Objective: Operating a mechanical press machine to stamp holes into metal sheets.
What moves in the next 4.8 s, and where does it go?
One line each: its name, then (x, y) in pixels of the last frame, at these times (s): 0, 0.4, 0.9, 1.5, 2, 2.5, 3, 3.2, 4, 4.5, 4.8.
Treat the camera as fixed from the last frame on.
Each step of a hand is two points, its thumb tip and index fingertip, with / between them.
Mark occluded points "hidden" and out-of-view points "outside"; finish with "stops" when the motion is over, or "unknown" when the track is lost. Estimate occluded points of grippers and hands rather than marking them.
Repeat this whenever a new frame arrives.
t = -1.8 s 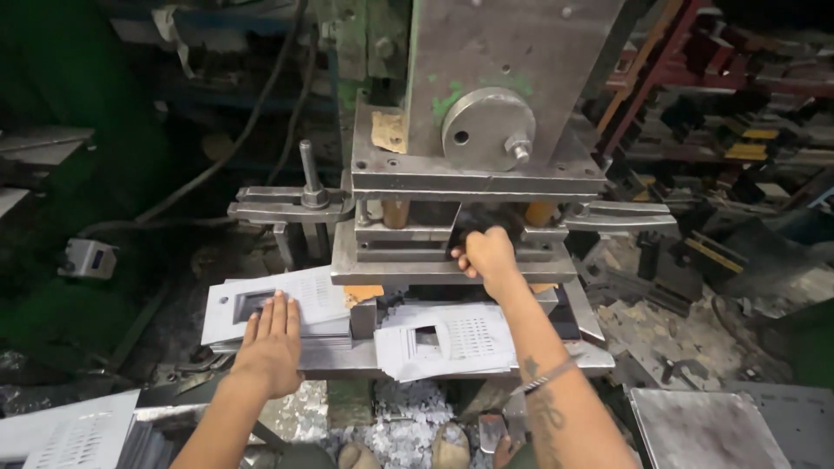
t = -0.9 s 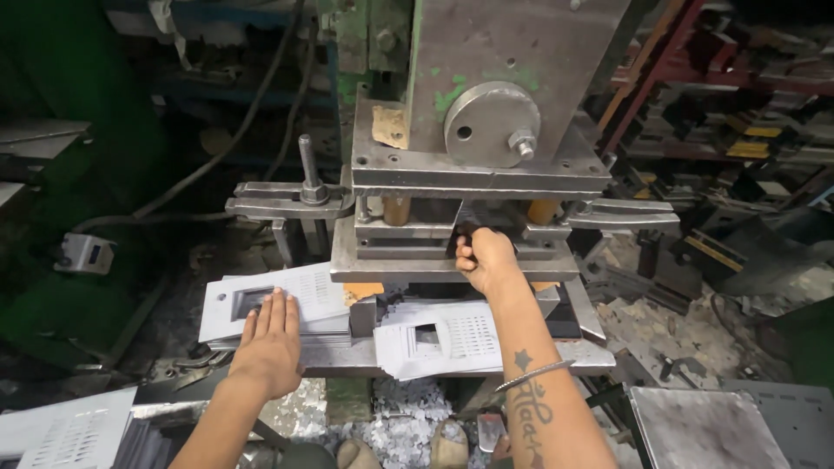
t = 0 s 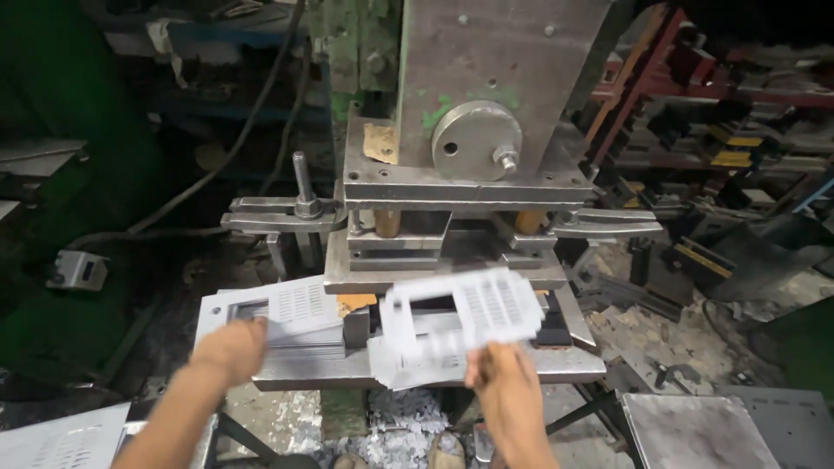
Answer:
slotted metal sheet: (461, 313) (435, 346) stops
slotted metal sheet: (271, 314) (276, 308) (265, 308) (254, 317) (265, 318) (235, 318) (376, 283) (458, 285) (475, 235) stops
left hand: (266, 345)/(256, 312) (246, 323)/(248, 311) (247, 326)/(245, 310) (228, 381)/(219, 355) (243, 358)/(233, 331) (141, 349)/(145, 356) (272, 309)/(294, 322) (377, 293)/(394, 295) (308, 383)/(278, 312) (297, 375)/(275, 310) (295, 373)/(277, 310)
right hand: (493, 340)/(482, 348) (475, 382)/(462, 398) (462, 417)/(453, 430) (445, 439)/(432, 448) (424, 463)/outside (430, 460)/outside (435, 389)/(417, 391) (465, 313)/(447, 312) (465, 246)/(460, 242) stops

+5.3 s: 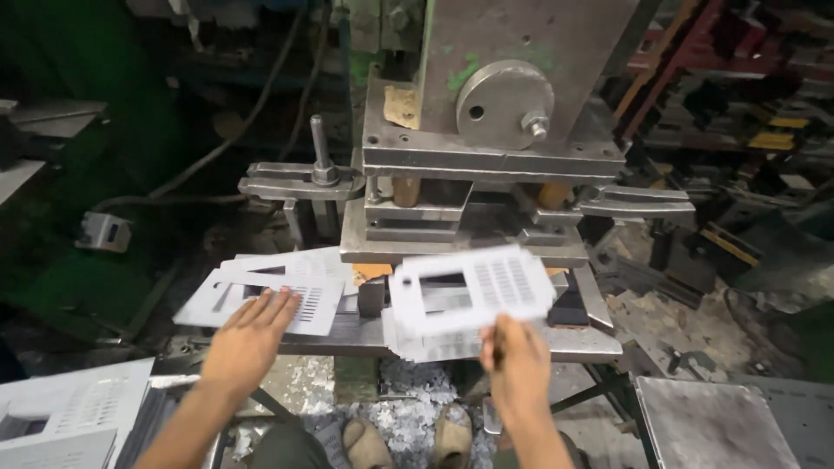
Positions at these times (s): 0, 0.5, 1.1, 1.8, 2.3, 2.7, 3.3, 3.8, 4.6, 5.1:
slotted metal sheet: (470, 288) (461, 325) (461, 325) (461, 325) (461, 325) (461, 325) hidden hidden hidden hidden
slotted metal sheet: (261, 301) (380, 339) (504, 214) (503, 210) (503, 210) (502, 215) (470, 289) (457, 322) stops
slotted metal sheet: hidden (287, 281) (287, 281) (287, 281) (287, 281) (287, 281) (289, 274) (275, 303) (498, 208) (499, 209)
left hand: (265, 326)/(290, 291) (395, 376)/(407, 328) (327, 348)/(301, 275) (329, 349)/(301, 276) (328, 344)/(300, 272) (329, 343)/(302, 270) (282, 306)/(277, 292) (269, 323)/(256, 323) (333, 335)/(306, 266) (341, 347)/(304, 272)
right hand: (502, 319)/(495, 325) (419, 350)/(405, 359) (512, 246)/(502, 251) (486, 223)/(480, 216) (486, 229)/(480, 222) (487, 227)/(482, 219) (504, 319)/(496, 323) (448, 387)/(436, 400) (502, 227)/(488, 231) (492, 218)/(480, 220)

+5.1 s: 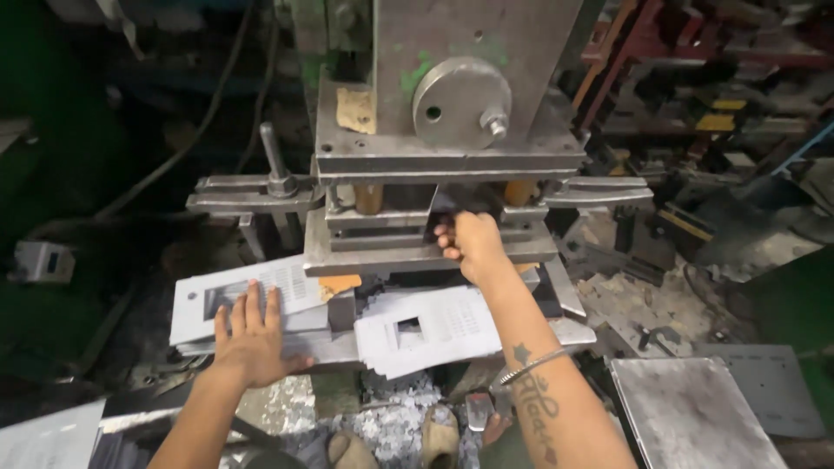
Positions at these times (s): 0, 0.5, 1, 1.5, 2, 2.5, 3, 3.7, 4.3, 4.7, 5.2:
slotted metal sheet: (463, 207) (464, 209) (463, 212) (437, 291) (428, 322) (428, 322) (428, 322) (428, 322) (428, 322) (428, 322) hidden
slotted metal sheet: (248, 296) (248, 296) (248, 296) (248, 296) (249, 300) (320, 389) (447, 264) (461, 206) (461, 204) (461, 210) (438, 267)
left hand: (313, 363)/(268, 288) (313, 363)/(268, 287) (315, 360)/(271, 286) (296, 348)/(265, 286) (234, 323)/(234, 304) (303, 436)/(301, 403) (307, 330)/(270, 277) (309, 373)/(259, 288) (310, 373)/(259, 289) (310, 371)/(261, 287) (286, 353)/(253, 288)
right hand: (457, 216)/(445, 219) (453, 227)/(444, 222) (457, 224)/(446, 217) (475, 320)/(470, 331) (417, 379)/(407, 385) (370, 435)/(357, 418) (463, 264)/(453, 265) (455, 217)/(444, 222) (455, 220)/(449, 216) (456, 220)/(447, 213) (472, 292)/(467, 297)

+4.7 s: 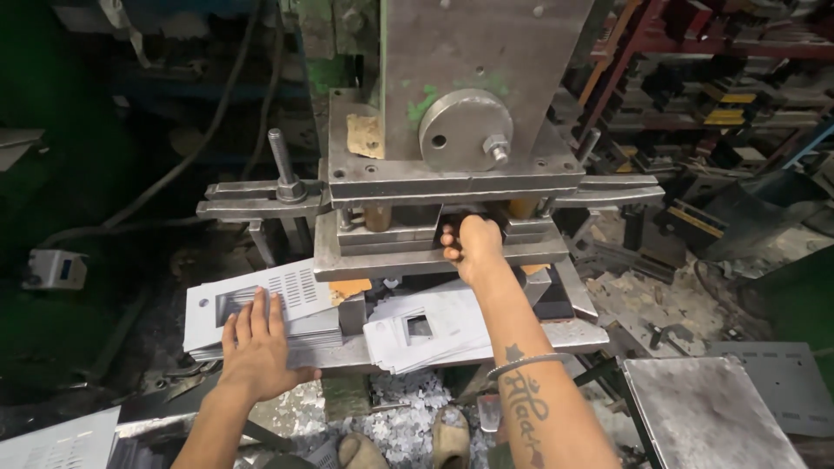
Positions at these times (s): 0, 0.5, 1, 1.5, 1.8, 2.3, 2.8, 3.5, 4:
slotted metal sheet: (469, 218) (447, 277) (440, 345) stops
slotted metal sheet: (259, 301) (259, 301) (252, 304) (356, 445) (449, 294) (473, 217) (474, 217) (472, 216) (475, 225)
left hand: (319, 378)/(268, 294) (295, 360)/(261, 295) (234, 337)/(232, 319) outside/(335, 463) (329, 342)/(332, 316) (315, 373)/(260, 297) (316, 378)/(261, 300) (314, 377)/(261, 303) (302, 360)/(267, 303)
right hand: (463, 225)/(454, 218) (480, 299)/(476, 304) (461, 384)/(450, 395) unknown

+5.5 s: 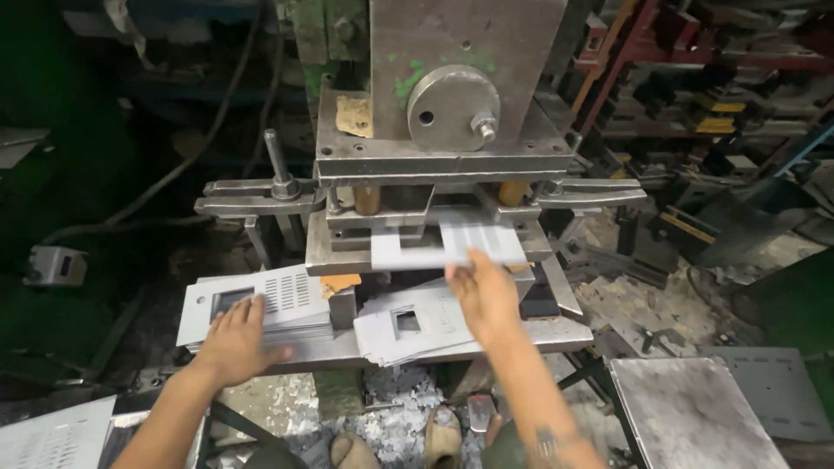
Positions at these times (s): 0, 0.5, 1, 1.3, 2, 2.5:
slotted metal sheet: (446, 245) (457, 212) stops
left hand: (294, 352)/(256, 291) (297, 378)/(248, 297) (299, 378)/(247, 300) (300, 379)/(248, 299) (283, 360)/(244, 296) (238, 338)/(245, 306)
right hand: (475, 258)/(466, 260) (444, 226)/(433, 232) (442, 228)/(438, 222) (444, 228)/(440, 222) (448, 233)/(443, 238) (448, 218)/(445, 218)

